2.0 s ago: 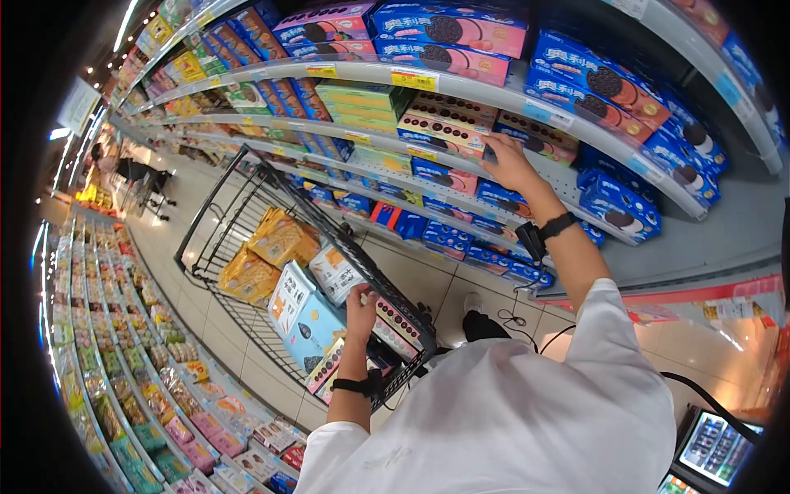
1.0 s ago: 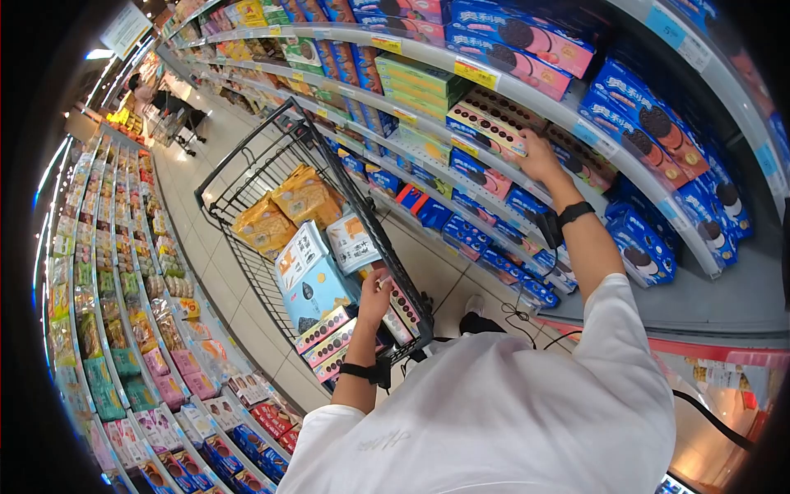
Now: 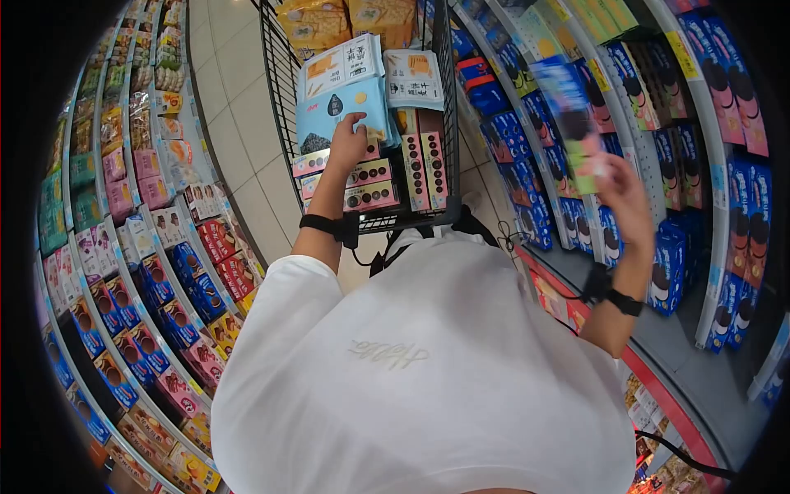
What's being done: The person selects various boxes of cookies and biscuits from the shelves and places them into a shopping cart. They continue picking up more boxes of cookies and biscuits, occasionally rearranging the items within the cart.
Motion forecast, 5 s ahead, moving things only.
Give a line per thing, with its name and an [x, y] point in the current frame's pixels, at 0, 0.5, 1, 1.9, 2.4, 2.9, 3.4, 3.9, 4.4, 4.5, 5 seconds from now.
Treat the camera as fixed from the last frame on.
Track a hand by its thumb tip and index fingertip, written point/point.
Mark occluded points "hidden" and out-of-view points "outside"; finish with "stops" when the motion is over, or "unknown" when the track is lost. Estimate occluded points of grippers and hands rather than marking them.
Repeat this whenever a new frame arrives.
pink and green Oreo box: [570, 123] [406, 162] [402, 160] [440, 174] [440, 167] [426, 161] [422, 174] [418, 182] [430, 168] stops
pink and green Oreo box: [633, 86] [633, 86] [633, 86] [633, 86] [625, 83] [630, 119] [445, 155] [432, 171] [431, 165] [431, 161] [431, 171]
left hand: [361, 125]/[362, 114] [374, 147]/[378, 134] [390, 151]/[399, 130] [425, 192]/[433, 178] [431, 203]/[434, 190] [419, 201]/[424, 188] [406, 168]/[407, 156] [436, 154]/[434, 124] [434, 136]/[438, 112] [432, 133]/[436, 109] [430, 143]/[439, 135]
right hand: [598, 177]/[602, 153] [417, 202]/[429, 172] [411, 212]/[404, 182] [662, 175]/[676, 170] [639, 123]/[658, 117] [627, 166]/[643, 162] [448, 191]/[473, 181] [426, 212]/[450, 195] [423, 193]/[449, 181] [432, 200]/[451, 182] [562, 190]/[565, 184]

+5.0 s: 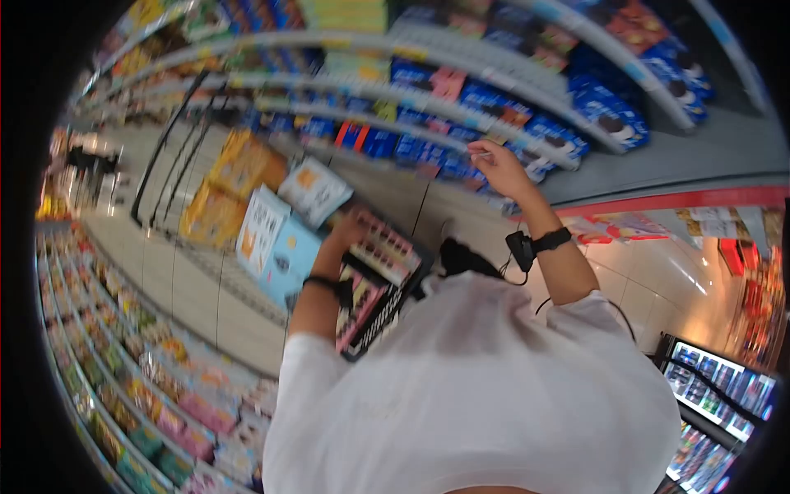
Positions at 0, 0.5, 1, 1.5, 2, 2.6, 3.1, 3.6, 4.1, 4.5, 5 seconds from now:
black wire shopping cart: [272, 222] [272, 222] [272, 222] [276, 209] [279, 221] [265, 206] [248, 180] [239, 175] [225, 169] [223, 178] [216, 173]
pink and green Oreo box: [388, 242] [389, 238] [376, 229] [331, 163] stops
left hand: [368, 225]/[368, 213] [403, 231]/[389, 221] [409, 234]/[377, 216] [407, 214]/[371, 199] [420, 261]/[410, 238] [408, 257]/[394, 225] [377, 216]/[361, 186] [357, 197]/[334, 172] [327, 180]/[303, 160] [308, 173]/[288, 155] [287, 164]/[268, 150]
right hand: [472, 159]/[471, 151] [601, 115]/[613, 95] [609, 124]/[618, 102] [529, 135]/[528, 112] [410, 232]/[417, 230] [400, 201]/[417, 185] [368, 155]/[377, 141] [380, 101]/[377, 76] [385, 81]/[396, 66] [395, 75]/[412, 76] [392, 74]/[405, 66]

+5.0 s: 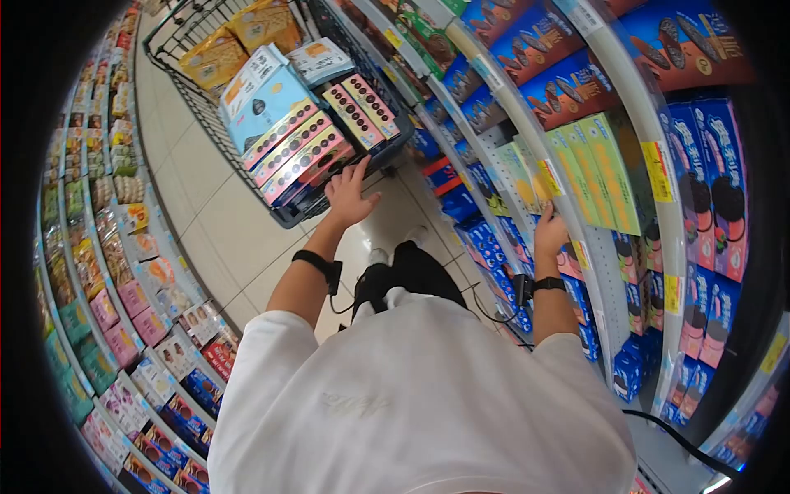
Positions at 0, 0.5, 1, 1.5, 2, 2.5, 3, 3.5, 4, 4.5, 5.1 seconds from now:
black wire shopping cart: [281, 93] [282, 90] [285, 94] [284, 103] [275, 122] [260, 126] [267, 132] stops
light green biscuit box: [521, 177] [527, 183] [530, 180] [508, 190] [318, 124] [301, 112] [307, 82] [308, 92] stops
light green biscuit box: hidden hidden hidden hidden [523, 173] [523, 173] [523, 173] [523, 173] [526, 173] [528, 172] [359, 125]
left hand: [378, 199]/[367, 158] [378, 207]/[369, 161] [346, 215]/[369, 181] [336, 230]/[359, 200] [315, 265]/[326, 234] [281, 212]/[295, 201] [294, 200]/[301, 192] [347, 164]/[354, 156] [413, 195]/[420, 187] [413, 221]/[421, 210] [332, 164]/[331, 127]
right hand: [548, 204]/[563, 202] [545, 215]/[562, 213] [541, 215]/[560, 209] [515, 233]/[538, 222] [341, 163]/[343, 158] [313, 121]/[314, 125] [313, 107]/[329, 101] [473, 165]/[486, 162] [528, 195]/[551, 183] [528, 196]/[548, 184] [393, 149]/[401, 144]

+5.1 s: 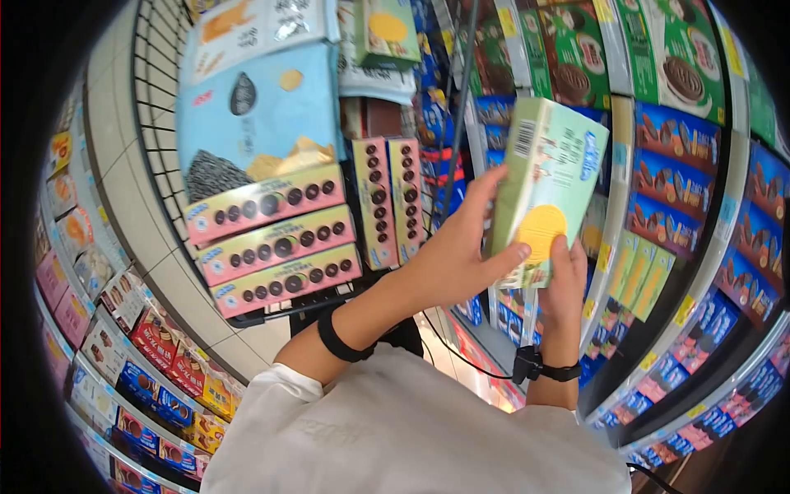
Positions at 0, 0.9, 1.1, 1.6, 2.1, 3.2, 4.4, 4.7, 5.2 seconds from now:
black wire shopping cart: [296, 111] [296, 111] [296, 111] [319, 88] [303, 47] stops
light green biscuit box: [548, 193] [392, 1] [401, 3] [409, 42] stops
light green biscuit box: [585, 223] [585, 223] [585, 223] [585, 223] [575, 221] [579, 234] [435, 72] [430, 8] outside
left hand: [525, 252]/[509, 170] [398, 61]/[385, 40] [415, 72]/[406, 49] [469, 171]/[466, 118] [542, 237]/[549, 215] [567, 239]/[577, 219] [351, 50]/[319, 28] [413, 54]/[393, 18] [404, 59]/[392, 29]
right hand: [559, 234]/[548, 214] [412, 30]/[412, 28] [448, 83]/[429, 76] [417, 275]/[445, 228] [562, 236]/[583, 231] [571, 257]/[589, 258] [500, 127]/[489, 105] [443, 38]/[434, 37] [428, 81]/[414, 66]

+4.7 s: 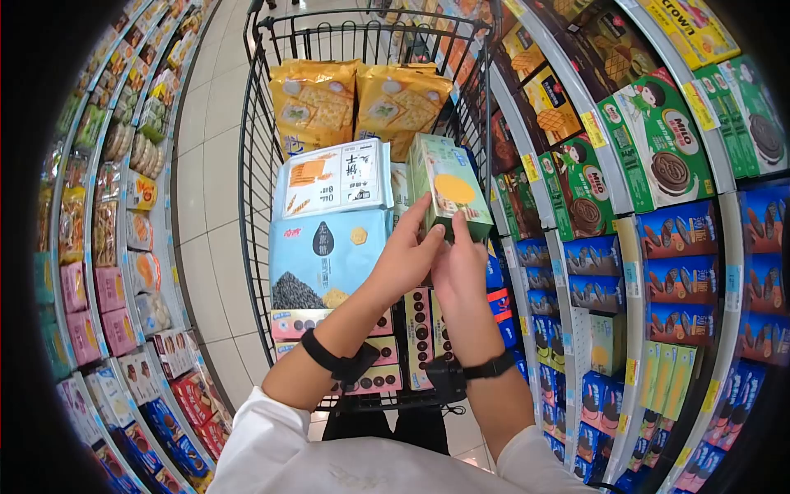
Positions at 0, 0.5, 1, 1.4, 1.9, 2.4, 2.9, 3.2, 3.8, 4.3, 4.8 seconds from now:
black wire shopping cart: [370, 210] [370, 210] [370, 248] [384, 242] [398, 241] [417, 228] [397, 234] [398, 261] [405, 267] [374, 233] [383, 228]
light green biscuit box: [449, 186] [442, 169] [448, 165] stops
left hand: [439, 227]/[426, 196] [437, 227]/[429, 201] [428, 242]/[432, 233] [448, 268]/[455, 269] [437, 296]/[444, 283] [442, 297]/[447, 283] [462, 360]/[465, 338] [447, 399]/[457, 367] [446, 404]/[454, 370] [443, 404]/[455, 383] [450, 407]/[456, 391]
right hand: [457, 215]/[455, 210] [450, 248]/[443, 234] [460, 348]/[468, 330] [461, 347]/[469, 333] [448, 353]/[465, 335] [453, 376]/[462, 361] [567, 460]/[565, 451] [567, 458]/[563, 449] [579, 440]/[576, 431] [588, 338]/[609, 324] [597, 296]/[612, 296]

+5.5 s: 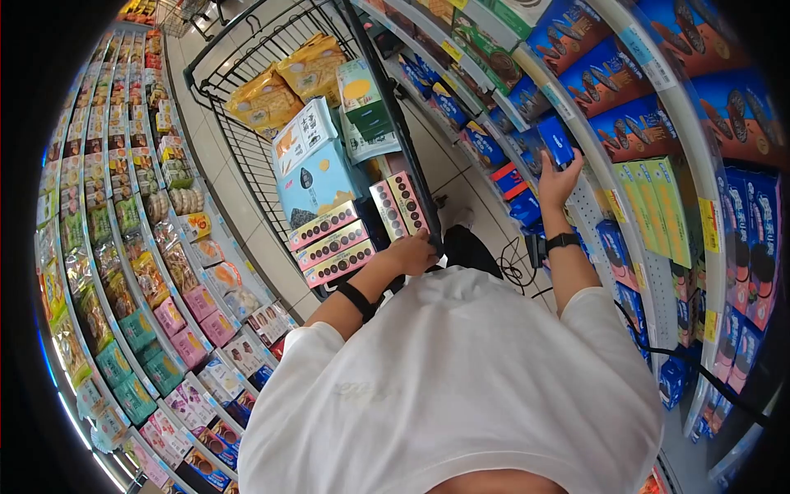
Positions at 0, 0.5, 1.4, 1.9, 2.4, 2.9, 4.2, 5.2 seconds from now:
black wire shopping cart: [323, 148] [309, 158] stops
blue and gray cookie box: [553, 142] [389, 172] [385, 218] [395, 226] [395, 212] [394, 204] [385, 231] [385, 231]
blue and gray cookie box: hidden [545, 131] [545, 131] [545, 131] [552, 125] [533, 97] [349, 160] [368, 159]
left hand: [435, 262]/[431, 257] [369, 180]/[376, 165] [389, 236]/[383, 247] [397, 204]/[387, 169] [388, 192]/[388, 157] [384, 189]/[387, 157] [326, 163]/[333, 155] [370, 148]/[377, 147]
right hand: [543, 153]/[573, 148] [399, 143]/[410, 122] [397, 255]/[410, 210] [398, 236]/[411, 209] [539, 117]/[571, 115] [536, 101]/[560, 111] [381, 166]/[378, 167] [378, 167]/[373, 184]

